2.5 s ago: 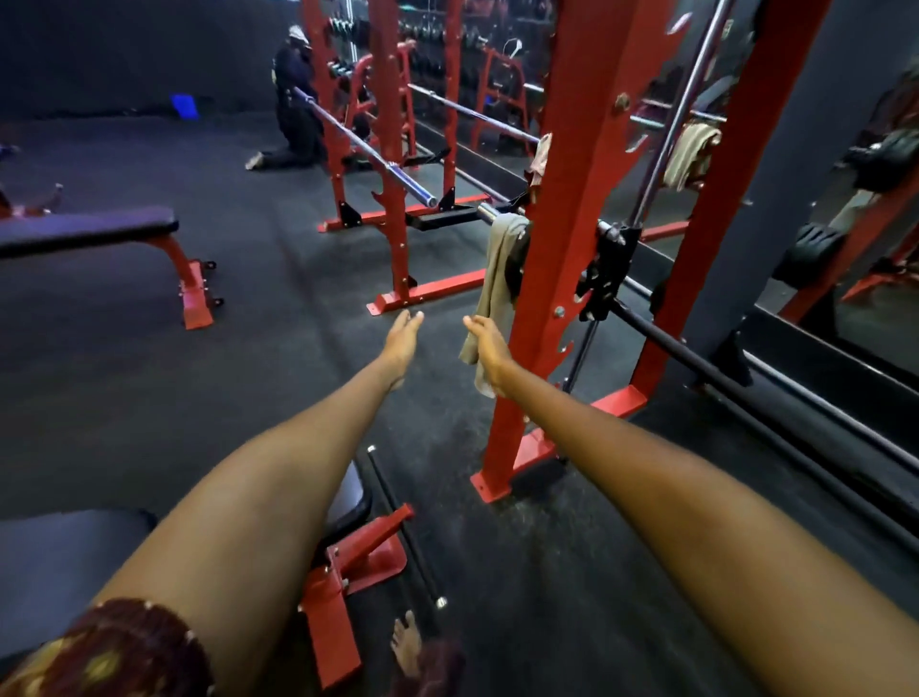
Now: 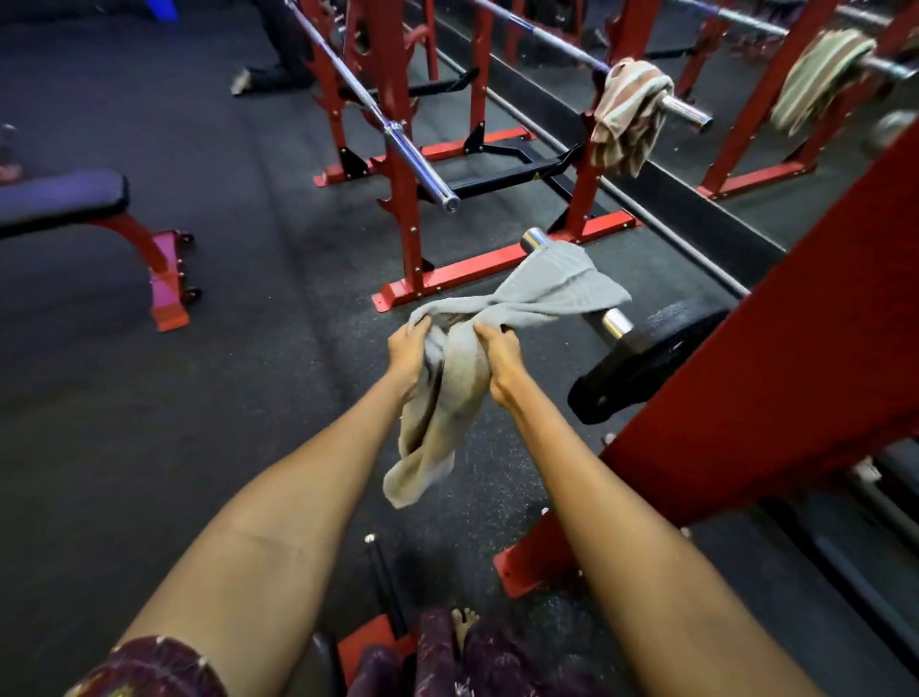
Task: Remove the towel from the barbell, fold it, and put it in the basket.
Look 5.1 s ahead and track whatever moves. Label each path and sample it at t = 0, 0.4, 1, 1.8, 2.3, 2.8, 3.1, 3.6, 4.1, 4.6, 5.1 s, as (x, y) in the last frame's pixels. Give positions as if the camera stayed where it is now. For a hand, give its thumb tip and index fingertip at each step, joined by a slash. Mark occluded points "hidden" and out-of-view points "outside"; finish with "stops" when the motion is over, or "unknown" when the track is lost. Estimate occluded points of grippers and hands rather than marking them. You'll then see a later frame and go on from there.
light beige towel: (467, 352) (421, 513) outside hidden hidden hidden hidden hidden hidden hidden hidden
left hand: (426, 322)/(433, 325) (409, 406)/(414, 414) outside unknown

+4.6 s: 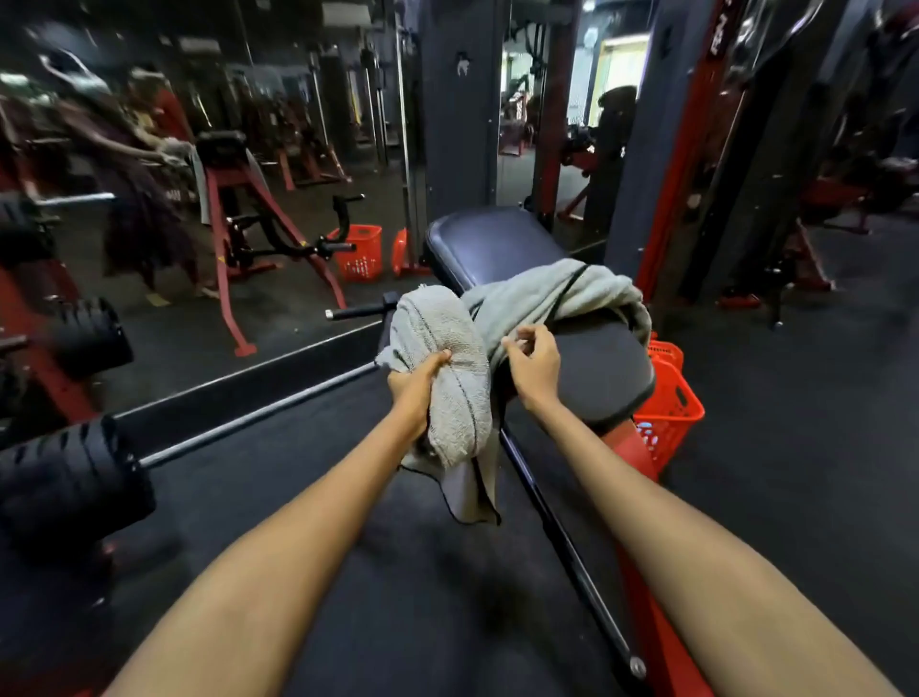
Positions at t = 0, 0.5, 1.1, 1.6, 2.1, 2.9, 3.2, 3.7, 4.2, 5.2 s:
light beige towel: (442, 374) (460, 339) (442, 355) (481, 471) outside hidden hidden hidden hidden hidden
grey-green towel with black trim: (531, 302) (521, 315) (547, 352) (560, 529) outside hidden hidden hidden outside outside
left hand: (450, 357)/(433, 355) (467, 327)/(450, 320) (451, 360)/(425, 369) (504, 498)/(472, 465) outside unknown
right hand: (508, 343)/(515, 337) (552, 307)/(544, 265) (518, 338)/(538, 345) (546, 531)/(569, 530) outside unknown

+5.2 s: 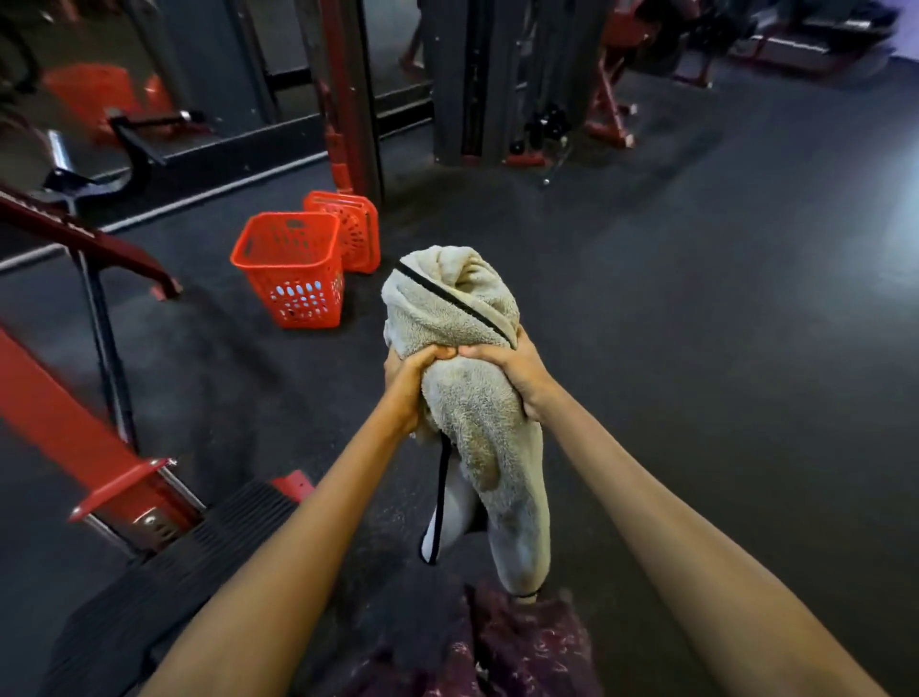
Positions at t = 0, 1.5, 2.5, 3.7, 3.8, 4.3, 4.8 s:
grey-green towel with black trim: (471, 388) (320, 159) (220, 114) (269, 204) (272, 216) (286, 232) (286, 232)
left hand: (451, 354)/(434, 330) (303, 136)/(284, 144) (209, 101)/(192, 100) (257, 191)/(251, 206) (264, 200)/(257, 217) (268, 206)/(264, 219) (212, 161)/(204, 180)
right hand: (457, 352)/(482, 322) (305, 131)/(300, 128) (212, 95)/(205, 96) (260, 186)/(261, 194) (265, 201)/(269, 203) (279, 203)/(283, 207) (211, 159)/(214, 170)

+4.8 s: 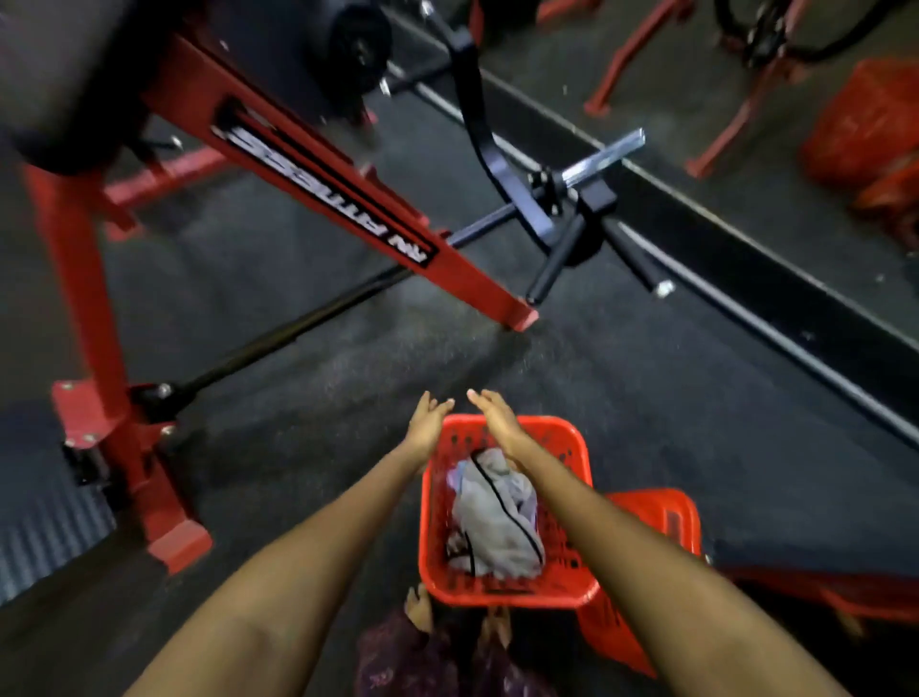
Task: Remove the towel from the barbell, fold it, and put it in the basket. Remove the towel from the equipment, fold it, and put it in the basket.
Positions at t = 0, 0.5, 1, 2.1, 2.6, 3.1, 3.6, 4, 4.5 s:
left hand: (452, 405)/(427, 397) (149, 360)/(112, 359) outside unknown
right hand: (468, 399)/(481, 398) (173, 324)/(218, 319) outside unknown

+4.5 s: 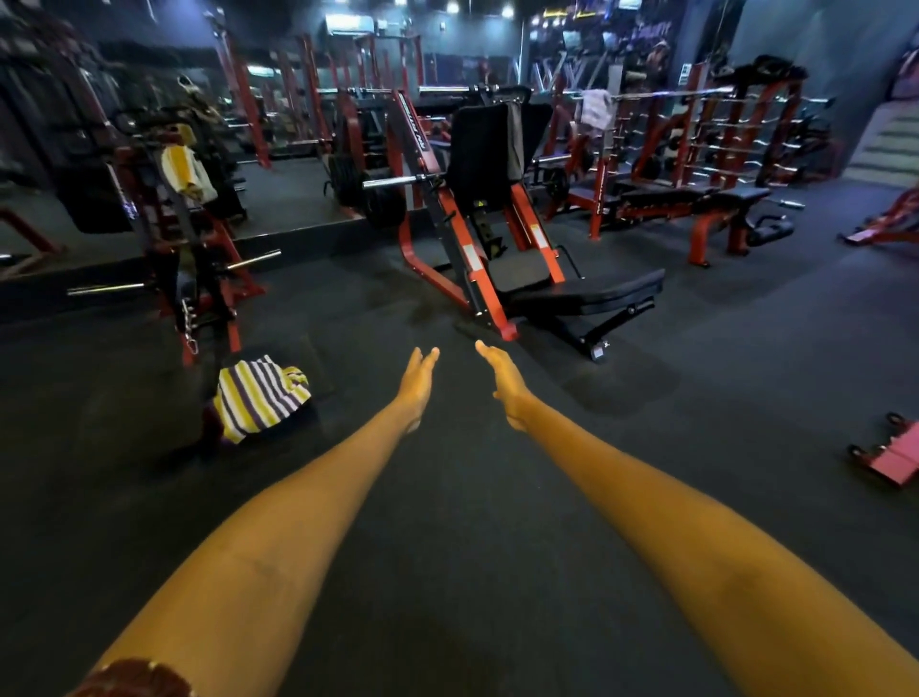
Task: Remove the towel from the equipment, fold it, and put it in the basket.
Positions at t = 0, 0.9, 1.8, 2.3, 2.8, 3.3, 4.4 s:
left hand: (437, 347)/(418, 346) (451, 219)/(440, 223) (483, 163)/(476, 166) (493, 148)/(486, 151) (500, 134)/(494, 137) (505, 112)/(499, 113) (511, 108)/(509, 111)
right hand: (473, 343)/(486, 347) (469, 213)/(475, 232) (496, 156)/(502, 164) (498, 144)/(502, 150) (503, 129)/(508, 135) (508, 108)/(512, 112) (511, 116)/(509, 115)

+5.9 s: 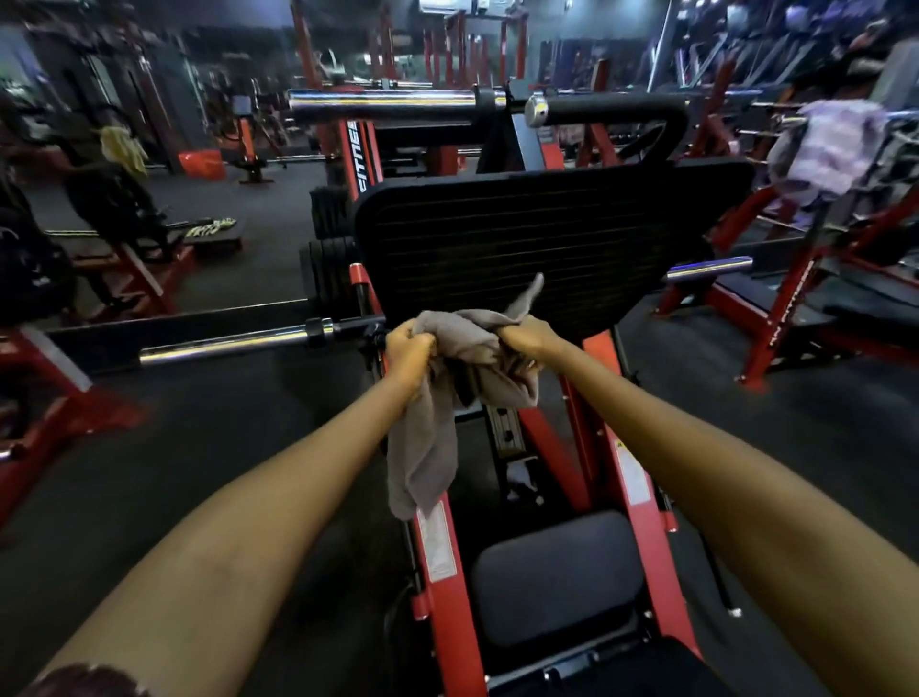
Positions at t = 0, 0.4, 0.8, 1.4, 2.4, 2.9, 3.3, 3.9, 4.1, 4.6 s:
dark grey-brown towel: (452, 377) (393, 467) (226, 536) outside hidden outside outside outside outside outside
left hand: (427, 352)/(441, 335) (324, 380)/(322, 372) (102, 431)/(160, 443) outside unknown
right hand: (494, 329)/(499, 351) (357, 427)/(368, 400) (154, 532)/(172, 499) outside unknown

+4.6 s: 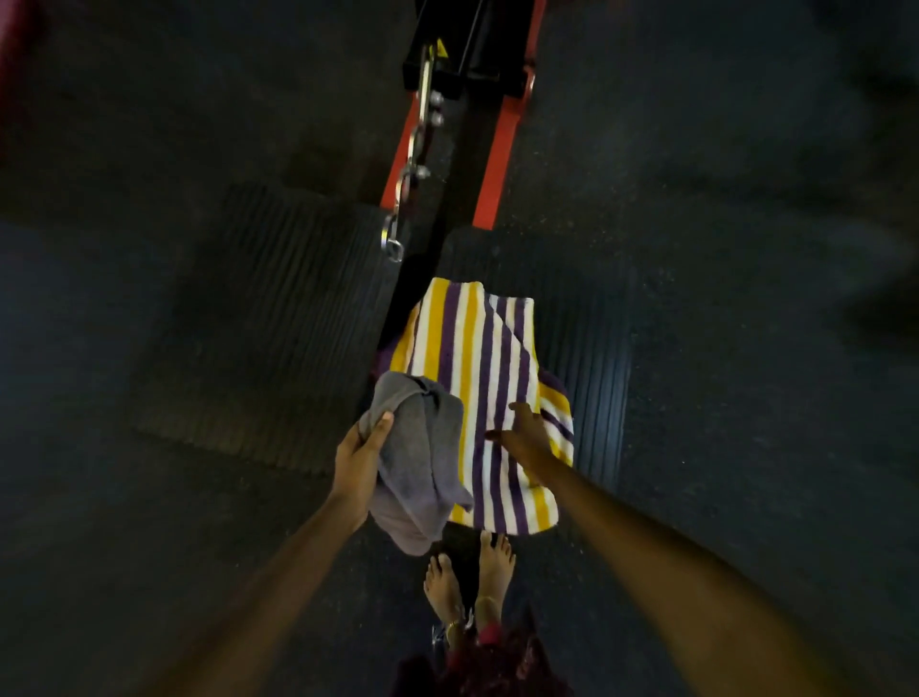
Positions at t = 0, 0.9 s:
dark grey-brown towel: (416, 457) (460, 421)
left hand: (394, 417)/(397, 415) (455, 380)/(442, 375)
right hand: (479, 432)/(510, 404) (499, 390)/(531, 371)

